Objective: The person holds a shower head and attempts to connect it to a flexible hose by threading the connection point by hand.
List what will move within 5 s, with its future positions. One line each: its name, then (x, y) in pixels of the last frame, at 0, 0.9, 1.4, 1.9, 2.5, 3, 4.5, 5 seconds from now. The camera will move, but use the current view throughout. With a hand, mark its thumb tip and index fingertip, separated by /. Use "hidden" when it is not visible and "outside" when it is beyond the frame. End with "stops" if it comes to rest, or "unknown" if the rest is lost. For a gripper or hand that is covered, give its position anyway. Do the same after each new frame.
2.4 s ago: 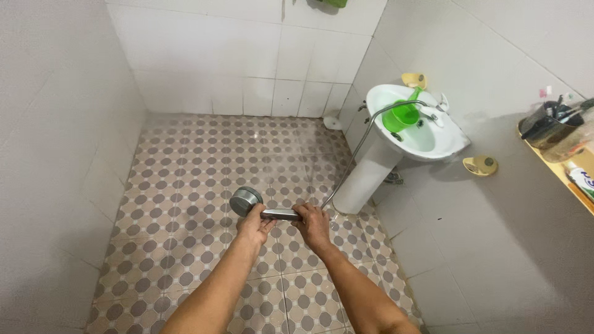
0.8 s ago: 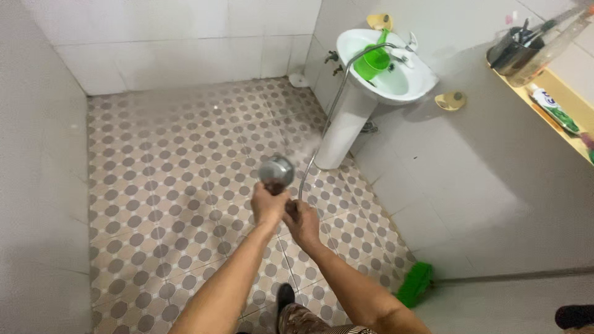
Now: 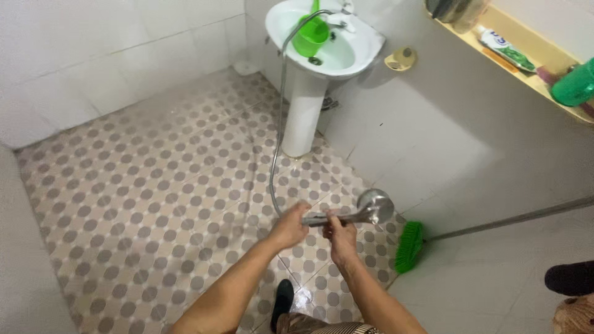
chrome shower head with flexible hose: (357, 215) (392, 228) (369, 196) (350, 188) (382, 242) (405, 292) (317, 204) (283, 185)
left hand: (306, 226)/(309, 204) (345, 216)/(353, 208) (326, 190)/(335, 180) (305, 179)/(314, 172) (341, 210)/(351, 209) (368, 246)/(376, 247) (268, 197)/(275, 194) (236, 187)/(243, 179)
right hand: (329, 213)/(326, 214) (372, 213)/(365, 217) (358, 183)/(351, 191) (335, 176)/(332, 183) (371, 222)/(363, 226) (396, 266)/(386, 264) (302, 192)/(295, 198) (266, 179)/(263, 183)

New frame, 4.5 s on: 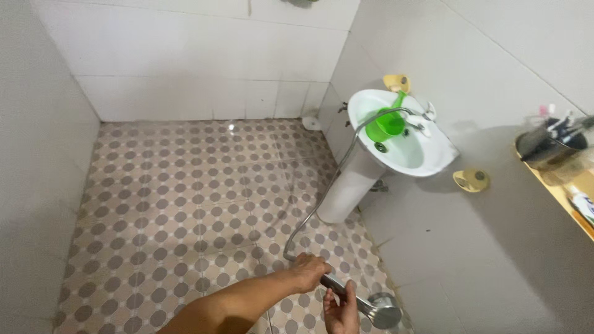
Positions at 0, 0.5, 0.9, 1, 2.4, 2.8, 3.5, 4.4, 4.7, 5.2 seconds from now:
chrome shower head with flexible hose: (367, 305) (338, 270) (328, 258) (323, 253) (155, 179) (121, 182) (112, 148) (176, 126) (189, 126) (213, 122)
left hand: (317, 277)/(325, 276) (289, 253)/(299, 248) (280, 247)/(289, 238) (277, 244)/(284, 236) (166, 171)/(158, 181) (112, 177)/(115, 186) (101, 144)/(98, 159) (171, 118)/(170, 127) (184, 117)/(183, 126) (210, 115)/(207, 123)
right hand: (351, 282)/(341, 284) (322, 256)/(316, 258) (310, 244)/(305, 248) (304, 240)/(300, 245) (181, 181)/(180, 174) (165, 172)/(159, 163) (156, 149)/(148, 136) (205, 138)/(203, 125) (216, 139)/(216, 127) (236, 137)/(238, 125)

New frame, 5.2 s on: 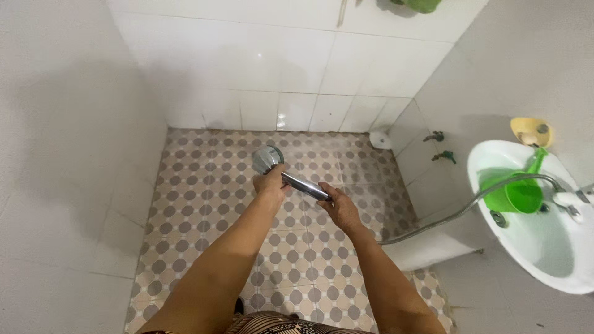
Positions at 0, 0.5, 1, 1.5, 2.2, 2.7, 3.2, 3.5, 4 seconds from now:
chrome shower head with flexible hose: (286, 176) (310, 179) (324, 186) (334, 193) (329, 199) (316, 185) (325, 179) (325, 185) (340, 182)
left hand: (283, 166)/(276, 172) (309, 168)/(302, 174) (323, 175)/(315, 181) (334, 181)/(324, 185) (329, 188)/(323, 192) (315, 178)/(311, 183) (325, 171)/(319, 177) (325, 175)/(318, 180) (349, 191)/(331, 182)
right hand: (317, 204)/(320, 185) (339, 211)/(343, 192) (351, 221)/(357, 200) (362, 230)/(367, 209) (359, 229)/(365, 208) (352, 212)/(354, 192) (358, 207)/(362, 187) (353, 216)/(356, 198) (331, 222)/(344, 210)

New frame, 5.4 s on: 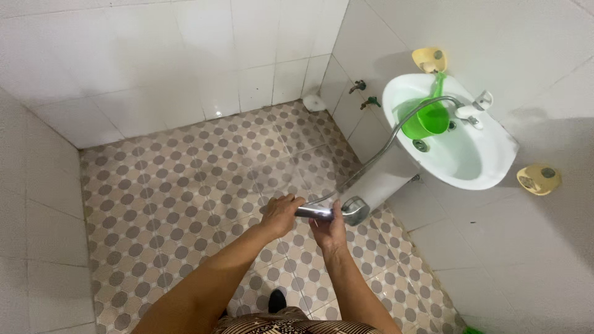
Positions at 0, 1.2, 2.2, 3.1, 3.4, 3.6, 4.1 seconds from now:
chrome shower head with flexible hose: (337, 213) (333, 235) (373, 326) outside outside outside outside
left hand: (291, 217)/(303, 203) (294, 227)/(304, 216) (334, 287)/(351, 289) outside outside outside outside
right hand: (338, 202)/(329, 207) (336, 226)/(327, 228) (374, 316)/(366, 311) outside outside outside outside

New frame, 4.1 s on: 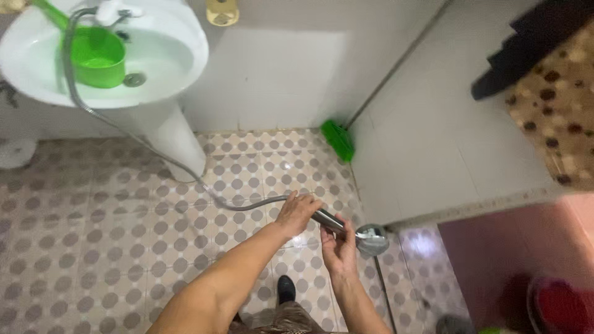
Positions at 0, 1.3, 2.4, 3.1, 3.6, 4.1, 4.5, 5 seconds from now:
chrome shower head with flexible hose: (352, 232) (378, 249) outside outside outside outside outside outside
left hand: (308, 214)/(321, 207) (334, 222)/(347, 219) (336, 318)/(349, 317) outside/(280, 332) outside outside outside outside
right hand: (349, 223)/(343, 221) (375, 239)/(370, 235) outside/(372, 333) outside outside outside outside (273, 329)/(269, 328)

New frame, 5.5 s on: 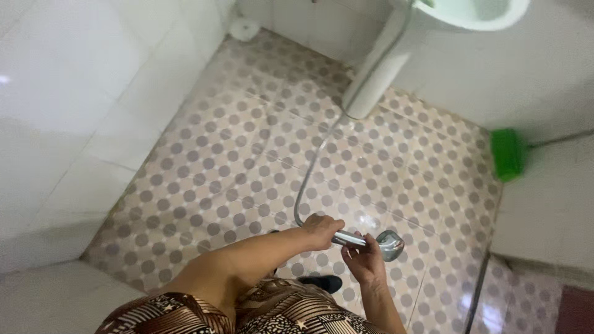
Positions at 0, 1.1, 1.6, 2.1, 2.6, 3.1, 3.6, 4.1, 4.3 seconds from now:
chrome shower head with flexible hose: (371, 243) (342, 173) (284, 142) (189, 213) outside outside (169, 238) (194, 186) (195, 178)
left hand: (329, 239)/(337, 230) (298, 193)/(298, 182) (287, 166)/(265, 154) (192, 202)/(188, 229) outside outside (145, 238)/(159, 247) (175, 180)/(184, 193) (178, 169)/(185, 179)
right hand: (367, 236)/(363, 235) (334, 169)/(330, 170) (279, 164)/(276, 162) (221, 208)/(216, 204) (203, 282)/(193, 279) (186, 298)/(167, 297) (217, 209)/(204, 200) (244, 172)/(232, 158) (246, 166)/(236, 151)

